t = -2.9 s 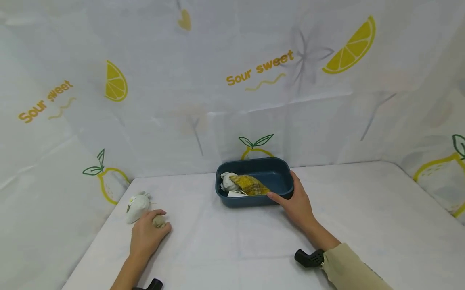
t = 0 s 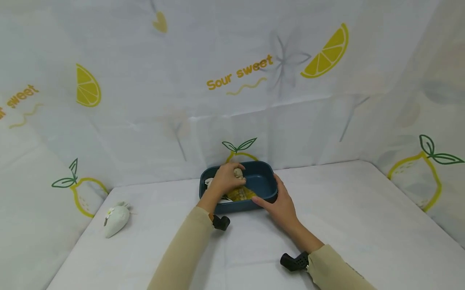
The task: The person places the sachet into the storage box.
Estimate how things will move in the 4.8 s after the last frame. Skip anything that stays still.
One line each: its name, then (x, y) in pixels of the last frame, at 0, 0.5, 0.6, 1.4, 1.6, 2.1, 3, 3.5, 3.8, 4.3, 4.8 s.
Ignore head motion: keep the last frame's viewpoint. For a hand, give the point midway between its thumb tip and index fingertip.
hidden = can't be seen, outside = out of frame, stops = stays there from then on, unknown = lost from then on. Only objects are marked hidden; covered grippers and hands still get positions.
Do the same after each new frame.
left hand: (250, 174) (244, 175) (243, 175) (232, 170) (212, 168) (169, 182) (133, 200) (132, 203) (133, 205) (137, 209) (136, 213)

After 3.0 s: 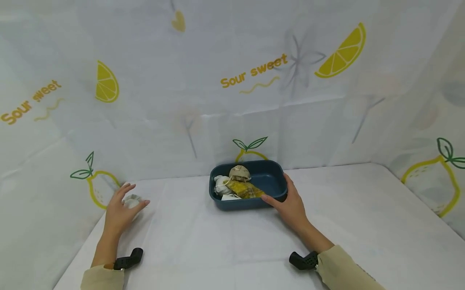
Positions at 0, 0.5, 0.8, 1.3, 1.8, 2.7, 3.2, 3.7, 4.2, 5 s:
pale mint-white drawstring sachet: (132, 204) (136, 208) (133, 206) (135, 207) (136, 208) (152, 193) (189, 177) (229, 172) (256, 176) hidden
left hand: (146, 194) (144, 197) (144, 199) (149, 203) (147, 207) (165, 191) (203, 176) (242, 173) (268, 178) unknown

